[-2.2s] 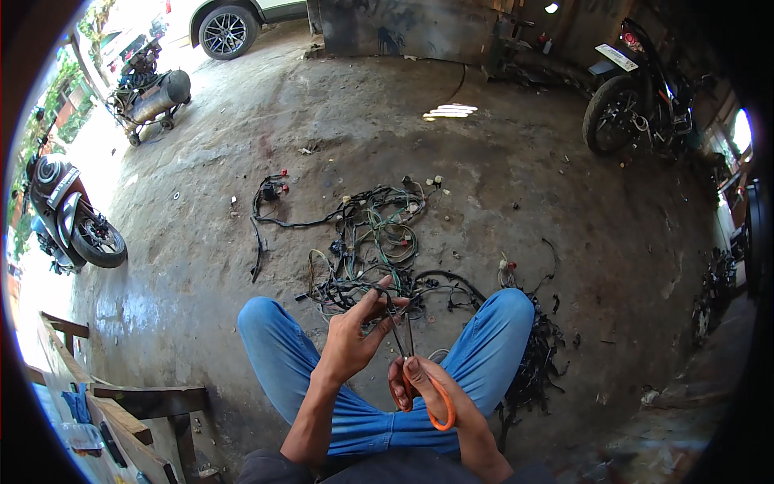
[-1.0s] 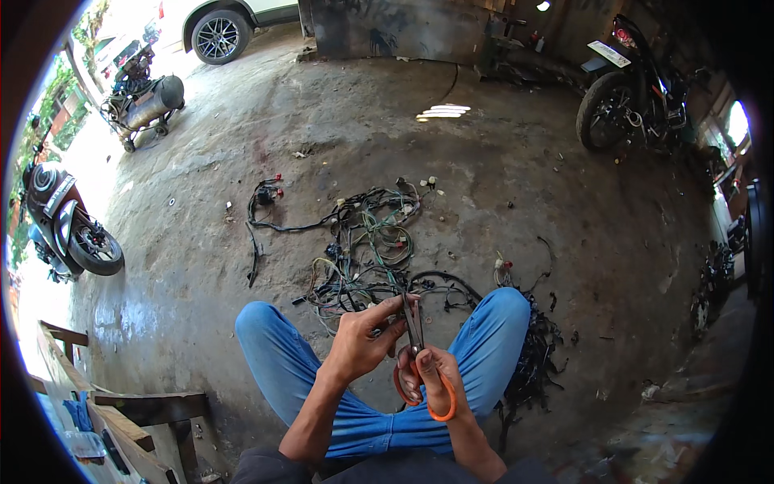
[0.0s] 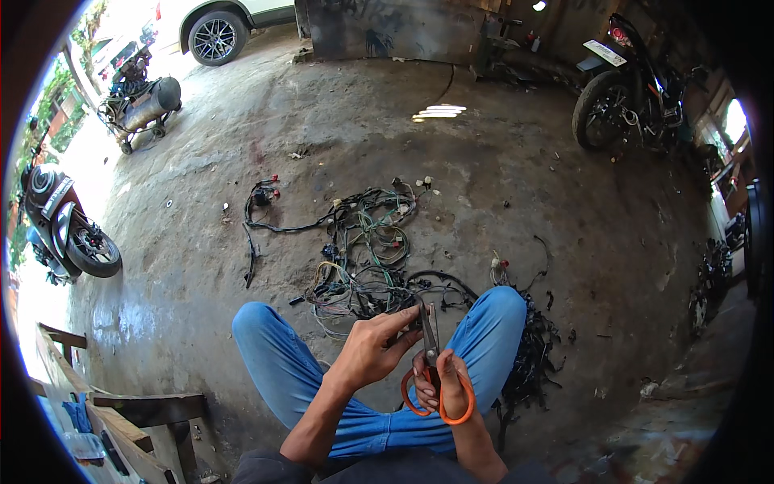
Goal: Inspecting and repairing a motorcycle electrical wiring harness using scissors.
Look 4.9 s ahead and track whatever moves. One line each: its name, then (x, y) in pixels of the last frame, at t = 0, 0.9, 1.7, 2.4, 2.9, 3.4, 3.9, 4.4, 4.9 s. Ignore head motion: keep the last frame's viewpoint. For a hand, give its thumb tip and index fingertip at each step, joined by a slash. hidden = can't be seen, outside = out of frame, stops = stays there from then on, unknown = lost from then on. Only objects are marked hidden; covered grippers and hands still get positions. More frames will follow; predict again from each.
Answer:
orange-handled scissors: (432, 361) (427, 362) (416, 362) (422, 357) (428, 357) (435, 358) (431, 360) stops
left hand: (417, 335)/(424, 305) (409, 341)/(413, 315) (396, 308)/(410, 315) (410, 308)/(406, 324) (413, 308)/(404, 322) (420, 313)/(412, 322) (416, 319)/(402, 328) (414, 319)/(429, 302) (417, 321)/(433, 316)
right hand: (445, 353)/(420, 374) (446, 350)/(418, 381) (430, 359)/(404, 380) (416, 364)/(415, 373) (434, 357)/(418, 376) (451, 351)/(419, 372) (450, 357)/(416, 381) stops

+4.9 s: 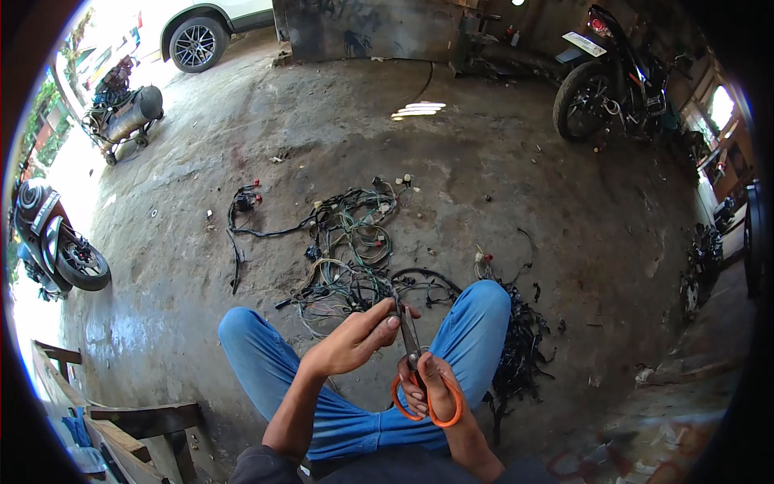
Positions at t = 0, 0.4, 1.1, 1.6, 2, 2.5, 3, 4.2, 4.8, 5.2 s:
orange-handled scissors: (415, 363) (417, 357) (414, 362) (406, 364) (409, 370) (409, 363) (412, 357) (398, 359) (410, 361) (409, 366)
left hand: (398, 319)/(414, 313) (406, 317)/(423, 306) (399, 329)/(417, 307) (398, 318)/(404, 289) (394, 312)/(403, 302) (401, 311)/(412, 316) (404, 317)/(398, 329) (380, 304)/(388, 306) (394, 305)/(401, 306) (387, 307)/(397, 310)
right hand: (429, 354)/(403, 381) (437, 344)/(404, 371) (438, 350)/(404, 380) (418, 364)/(393, 383) (436, 357)/(391, 389) (426, 356)/(391, 375) (433, 348)/(396, 370) (407, 357)/(388, 377) (425, 367)/(396, 372) (432, 368)/(393, 379)

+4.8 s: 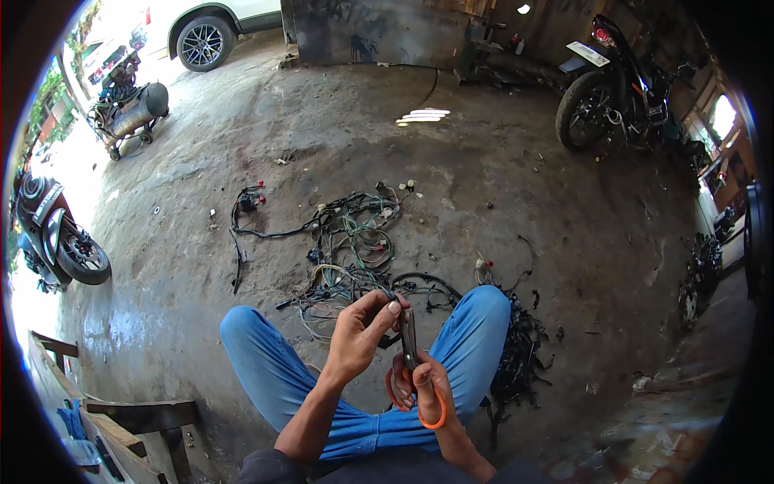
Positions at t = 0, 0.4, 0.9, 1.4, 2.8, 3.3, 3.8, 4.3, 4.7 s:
left hand: (396, 308)/(403, 309) (390, 309)/(400, 312) (395, 310)/(394, 322) (408, 323)/(401, 333) (407, 323)/(420, 312) (408, 318)/(415, 320) (410, 335)/(407, 339) (403, 341)/(393, 348) (401, 342)/(393, 351)
right hand: (426, 368)/(396, 374) (433, 369)/(393, 380) (420, 369)/(399, 384) (439, 356)/(400, 380) (430, 369)/(399, 382) (434, 377)/(401, 390) (448, 363)/(402, 389) (442, 361)/(400, 392) (441, 362)/(403, 397)

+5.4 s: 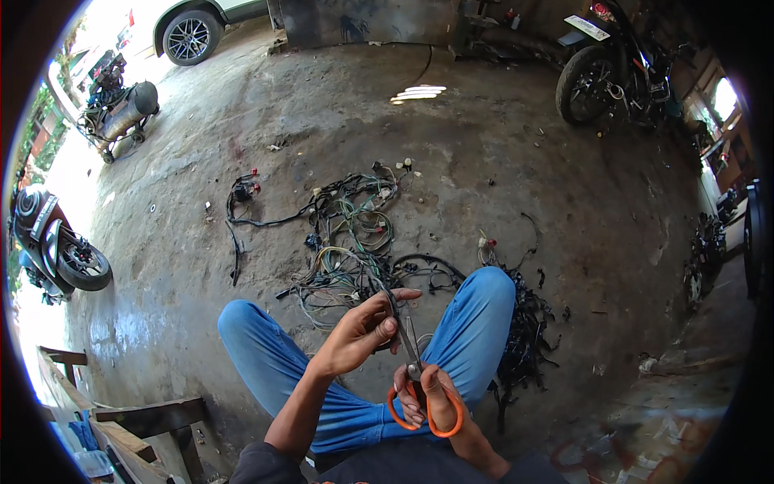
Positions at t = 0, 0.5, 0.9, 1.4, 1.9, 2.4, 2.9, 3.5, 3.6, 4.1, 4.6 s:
orange-handled scissors: (415, 371) (419, 364) (421, 368) (417, 359) (403, 359) (394, 358) (402, 355) (400, 359) (399, 360) (407, 367) (405, 367)
left hand: (401, 324)/(412, 296) (407, 319)/(412, 322) (408, 327)/(403, 337) (402, 324)/(403, 331) (382, 302)/(398, 305) (373, 296)/(385, 308) (379, 295)/(392, 298) (372, 308)/(382, 300) (371, 311)/(380, 302) (376, 315)/(387, 319) (383, 320)/(382, 329)
right hand: (437, 366)/(398, 387) (437, 366)/(401, 376) (445, 359)/(404, 385) (434, 352)/(405, 378) (397, 368)/(401, 380) (397, 363)/(393, 383) (412, 350)/(392, 373) (409, 364)/(390, 378) (410, 365)/(389, 379) (421, 367)/(393, 386) (421, 361)/(388, 383)

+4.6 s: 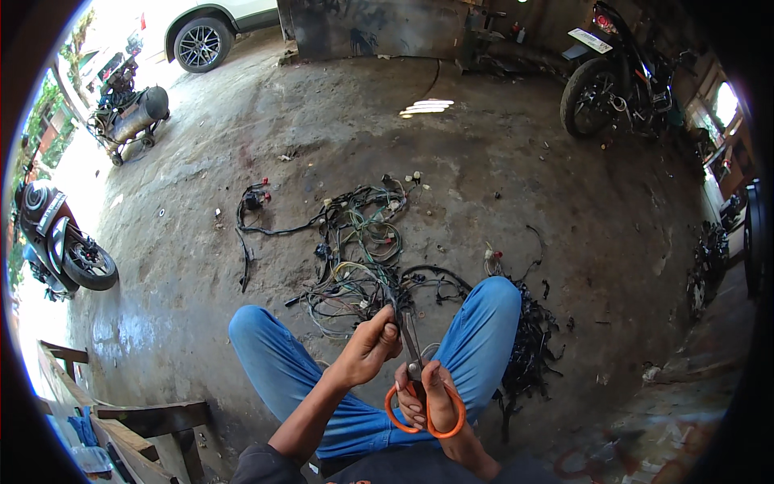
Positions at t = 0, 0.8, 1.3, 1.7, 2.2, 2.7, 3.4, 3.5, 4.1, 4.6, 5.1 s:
orange-handled scissors: (415, 370) (418, 368) (419, 361) (411, 360) (409, 355) (417, 363) (418, 362) (415, 363) (419, 355) stops
left hand: (394, 324)/(392, 334) (400, 332)/(396, 341) (404, 325)/(415, 313) (394, 308)/(407, 312) (396, 305)/(410, 317) (396, 316)/(410, 320) (410, 317)/(425, 303) (405, 316)/(420, 295) (410, 315)/(420, 291) (416, 320)/(429, 299) (412, 328)/(423, 301)
right hand: (431, 364)/(398, 386) (443, 353)/(403, 389) (411, 365)/(413, 381) (395, 367)/(407, 372) (403, 358)/(399, 373) (431, 356)/(405, 378) (431, 361)/(404, 380) (427, 362)/(401, 379) (424, 355)/(407, 374) (431, 348)/(410, 369) (433, 345)/(409, 367)

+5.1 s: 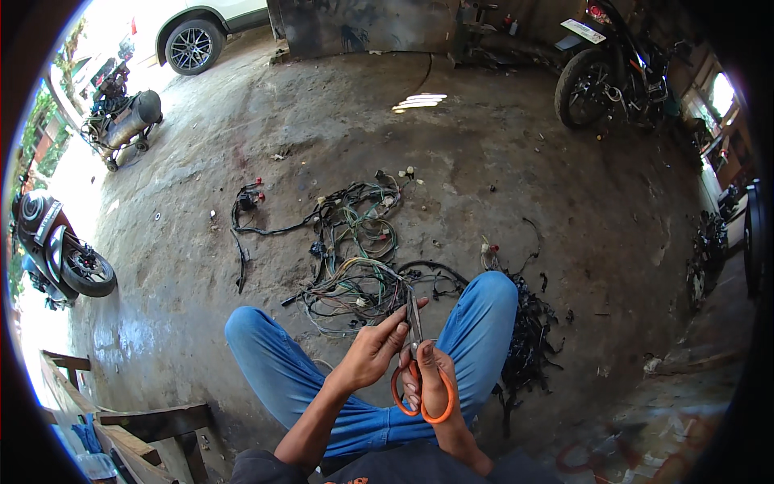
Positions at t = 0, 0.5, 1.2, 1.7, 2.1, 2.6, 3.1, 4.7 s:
orange-handled scissors: (417, 348) (416, 346) (416, 346) (414, 345) (417, 344) (414, 335) (429, 300) (377, 359)
left hand: (407, 326)/(417, 298) (405, 330)/(415, 302) (402, 335)/(407, 309) (402, 338)/(404, 312) (403, 339)/(406, 311) (400, 330)/(410, 302) (399, 339)/(407, 308) (366, 288)/(376, 279)
right hand: (428, 343)/(405, 366) (423, 344)/(405, 365) (433, 336)/(404, 361) (432, 332)/(404, 361) (438, 330)/(404, 361) (423, 325)/(407, 354) (427, 289)/(412, 316) (375, 291)/(380, 283)

